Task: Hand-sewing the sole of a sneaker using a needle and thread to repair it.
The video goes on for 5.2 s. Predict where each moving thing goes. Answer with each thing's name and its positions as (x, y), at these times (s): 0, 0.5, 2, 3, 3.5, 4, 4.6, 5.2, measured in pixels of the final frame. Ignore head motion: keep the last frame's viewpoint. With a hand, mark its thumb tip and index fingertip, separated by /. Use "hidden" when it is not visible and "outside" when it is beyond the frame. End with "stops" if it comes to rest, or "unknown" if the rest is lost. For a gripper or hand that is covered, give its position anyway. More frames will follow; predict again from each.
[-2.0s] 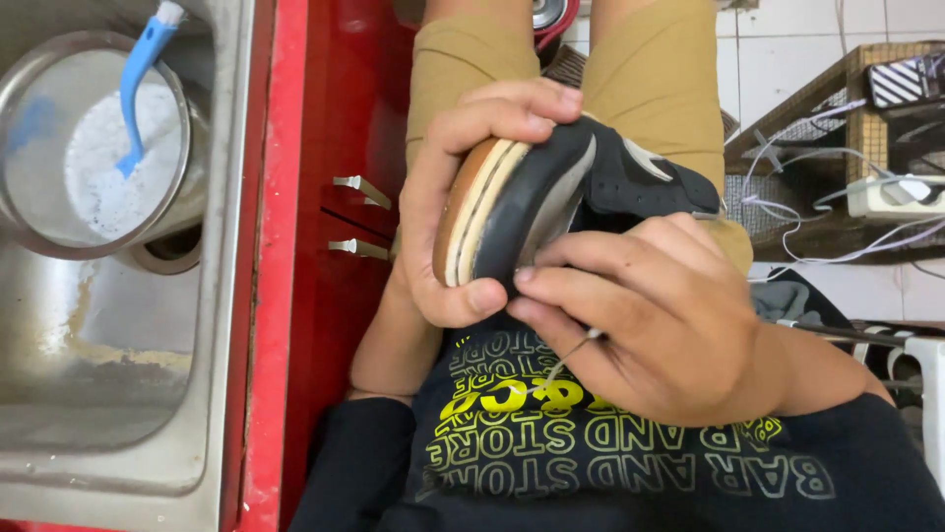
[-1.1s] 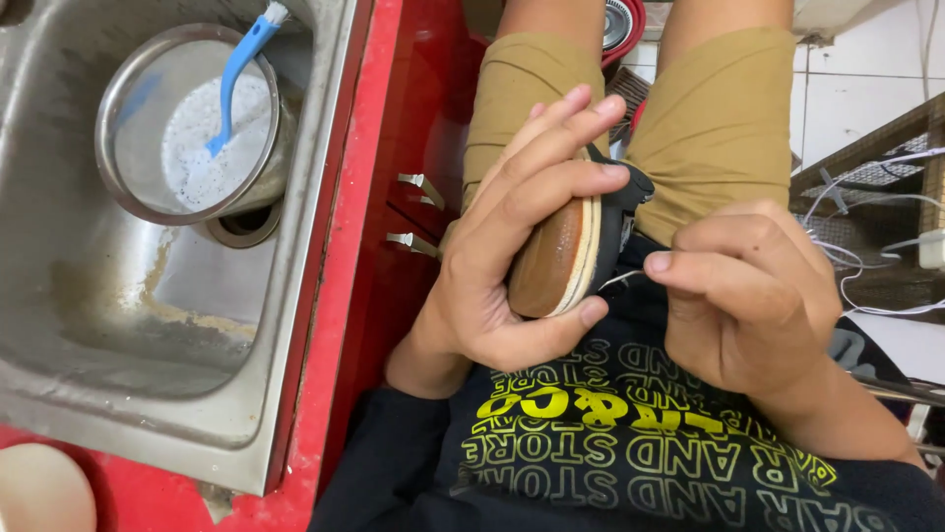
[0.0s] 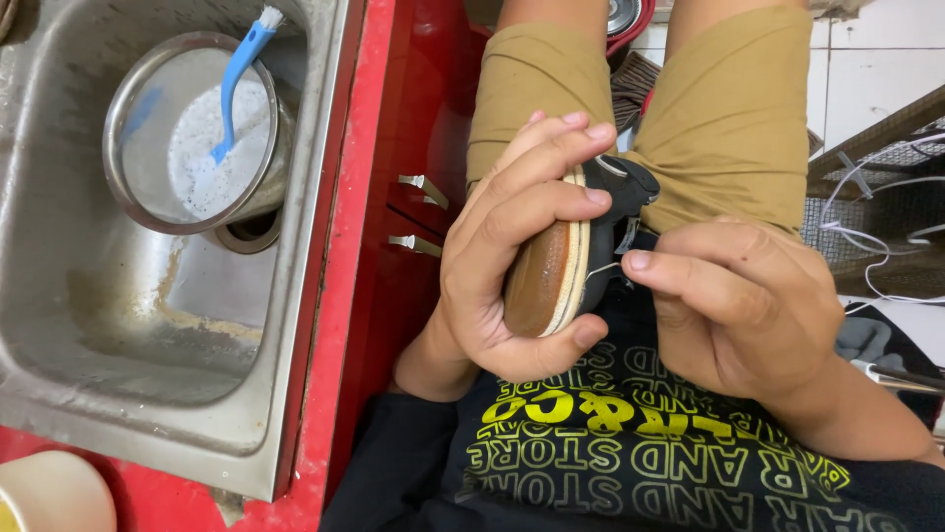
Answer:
thin bent metal needle tool: (608, 267) (606, 280) (605, 282) (608, 267) (609, 273) (631, 269) (615, 274) (612, 274)
right hand: (658, 279)/(640, 259) (651, 279)/(633, 270) (654, 278)/(632, 272) (659, 281)/(639, 261) (662, 283)/(636, 268) (681, 276)/(663, 264) (666, 283)/(645, 268) (660, 280)/(641, 268)

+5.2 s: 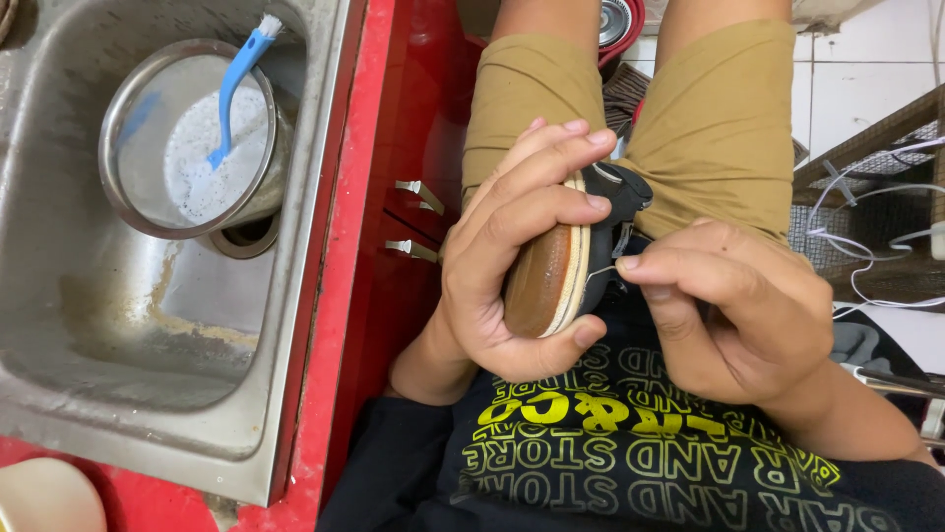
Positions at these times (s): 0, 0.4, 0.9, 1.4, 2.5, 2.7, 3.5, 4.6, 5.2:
thin bent metal needle tool: (605, 270) (607, 273) (630, 262) (608, 270) (600, 291) (612, 269) (608, 271) (606, 264) (610, 284)
right hand: (651, 276)/(634, 264) (652, 278)/(634, 267) (673, 265)/(657, 251) (652, 279)/(636, 262) (641, 290)/(624, 283) (657, 279)/(640, 262) (649, 274)/(634, 266) (646, 269)/(633, 260) (653, 286)/(642, 275)

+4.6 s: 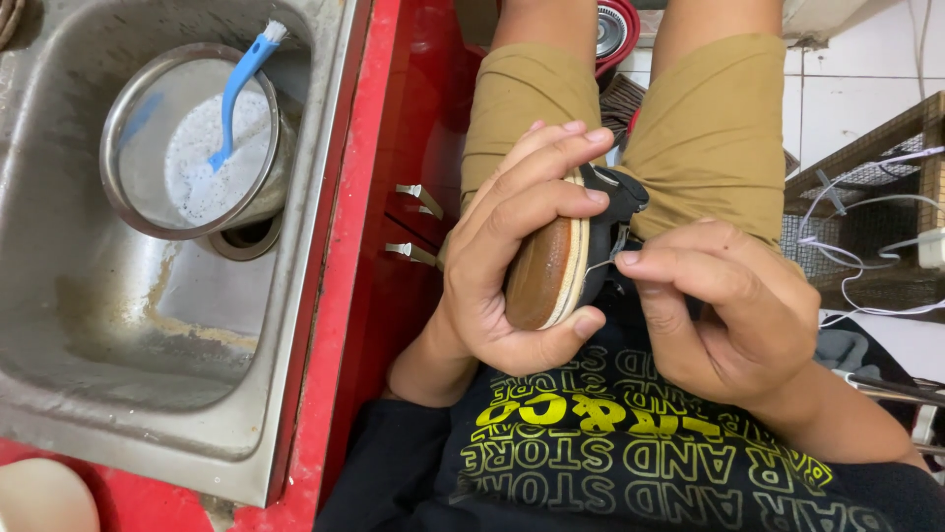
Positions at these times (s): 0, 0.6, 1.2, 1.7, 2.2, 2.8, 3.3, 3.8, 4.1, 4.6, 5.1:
thin bent metal needle tool: (605, 263) (609, 283) (609, 291) (610, 289) (610, 282) (608, 286) (617, 266) (609, 286) (620, 270) (611, 289) (610, 284)
right hand: (644, 268)/(631, 259) (651, 285)/(640, 273) (649, 292)/(634, 283) (654, 287)/(640, 278) (656, 278)/(639, 271) (653, 274)/(637, 278) (660, 260)/(650, 259) (652, 276)/(641, 275) (663, 259)/(652, 258) (655, 276)/(643, 275) (653, 275)/(643, 274)

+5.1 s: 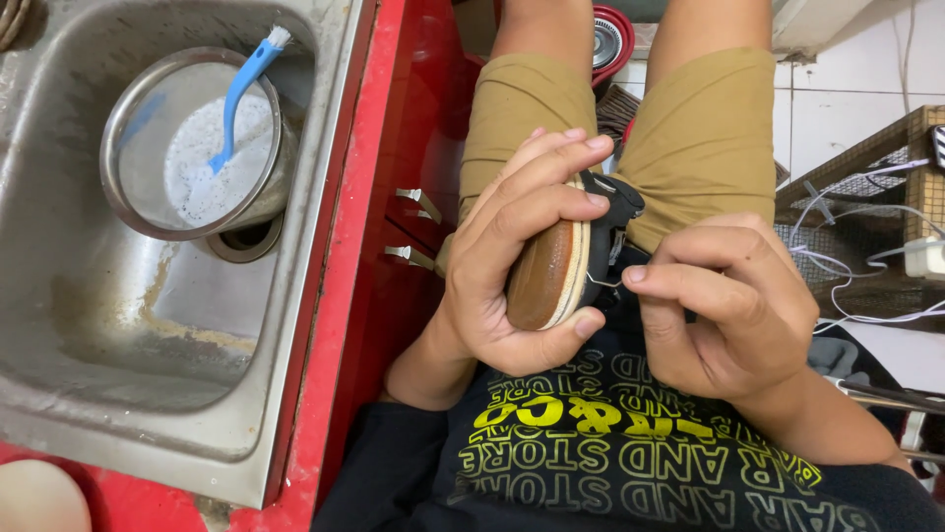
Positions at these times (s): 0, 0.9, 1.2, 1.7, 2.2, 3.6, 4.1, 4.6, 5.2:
black sneaker with brown sole: (570, 257) (570, 255) (568, 254) (570, 256) (572, 259) (572, 260) (573, 259) (586, 267) (603, 275)
thin bent metal needle tool: (608, 284) (604, 280) (604, 276) (620, 280) (609, 285) (615, 286) (614, 264) (673, 320) (701, 291)
left hand: (596, 312)/(595, 203) (593, 306)/(592, 202) (595, 307)/(590, 200) (596, 309)/(592, 202) (597, 314)/(596, 204) (600, 318)/(597, 209) (597, 317)/(597, 206) (614, 325)/(613, 219) (643, 313)/(646, 222)
right hand: (650, 275)/(640, 274) (646, 266)/(636, 272) (647, 262)/(636, 267) (664, 266)/(654, 269) (650, 274)/(638, 274) (660, 273)/(648, 279) (660, 260)/(642, 261) (636, 296)/(648, 266) (648, 275)/(652, 278)

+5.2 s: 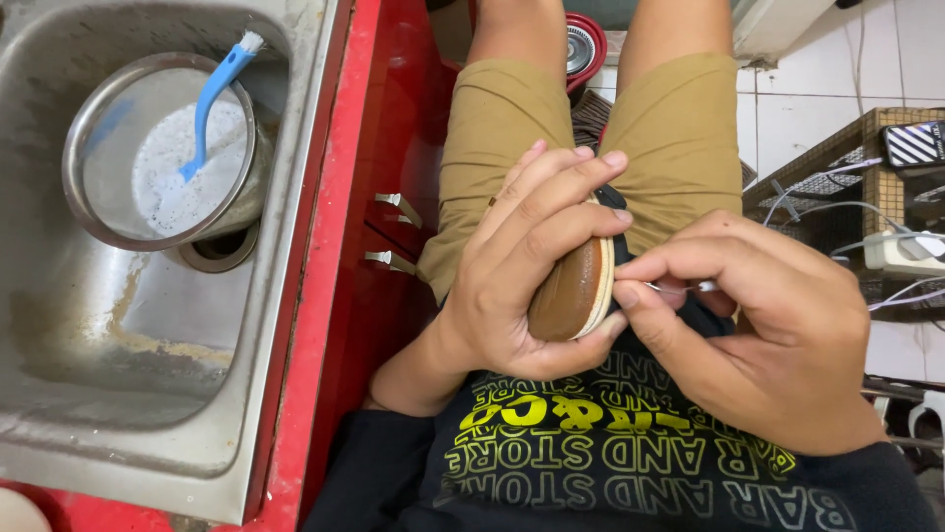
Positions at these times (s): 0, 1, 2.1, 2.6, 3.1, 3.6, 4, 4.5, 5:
black sneaker with brown sole: (579, 273) (564, 252) (607, 198) (579, 234) (564, 244) stops
thin bent metal needle tool: (672, 287) (666, 213) (712, 207) (647, 222) (599, 255) (583, 255) (581, 256) (577, 268) (581, 256)
left hand: (618, 310)/(618, 221) (594, 298)/(588, 197) (613, 265)/(644, 240) (621, 274)/(628, 193) (601, 278)/(615, 204) (587, 260)/(593, 199) stops
right hand: (622, 273)/(626, 275) (683, 244)/(663, 219) (729, 229)/(718, 213) (671, 222)/(679, 219) (635, 252)/(627, 240) (618, 255)/(610, 243) (622, 260)/(607, 247) (616, 269)/(599, 256) (622, 261)/(611, 247)

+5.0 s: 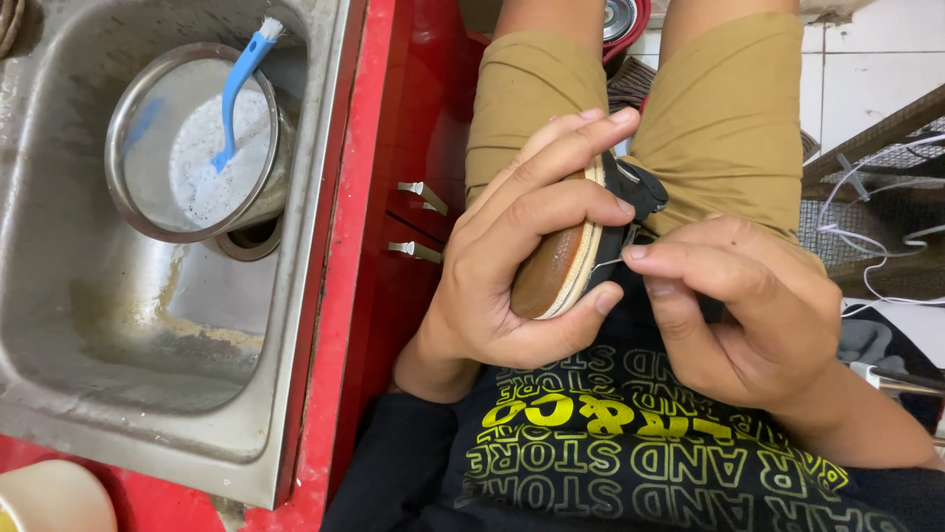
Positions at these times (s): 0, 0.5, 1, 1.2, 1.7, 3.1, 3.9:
thin bent metal needle tool: (610, 263) (603, 282) (605, 278) (606, 278) (600, 280) (616, 260) (616, 283)
left hand: (614, 279)/(621, 210) (616, 276)/(622, 210) (616, 276)/(621, 210) (616, 276)/(622, 210) (611, 273)/(618, 206) (616, 283)/(625, 213) (564, 317)/(622, 194)
right hand: (656, 269)/(644, 254) (646, 287)/(627, 272) (648, 282)/(629, 268) (648, 278)/(631, 268) (646, 283)/(625, 270) (658, 264)/(649, 252) (659, 279)/(652, 270)

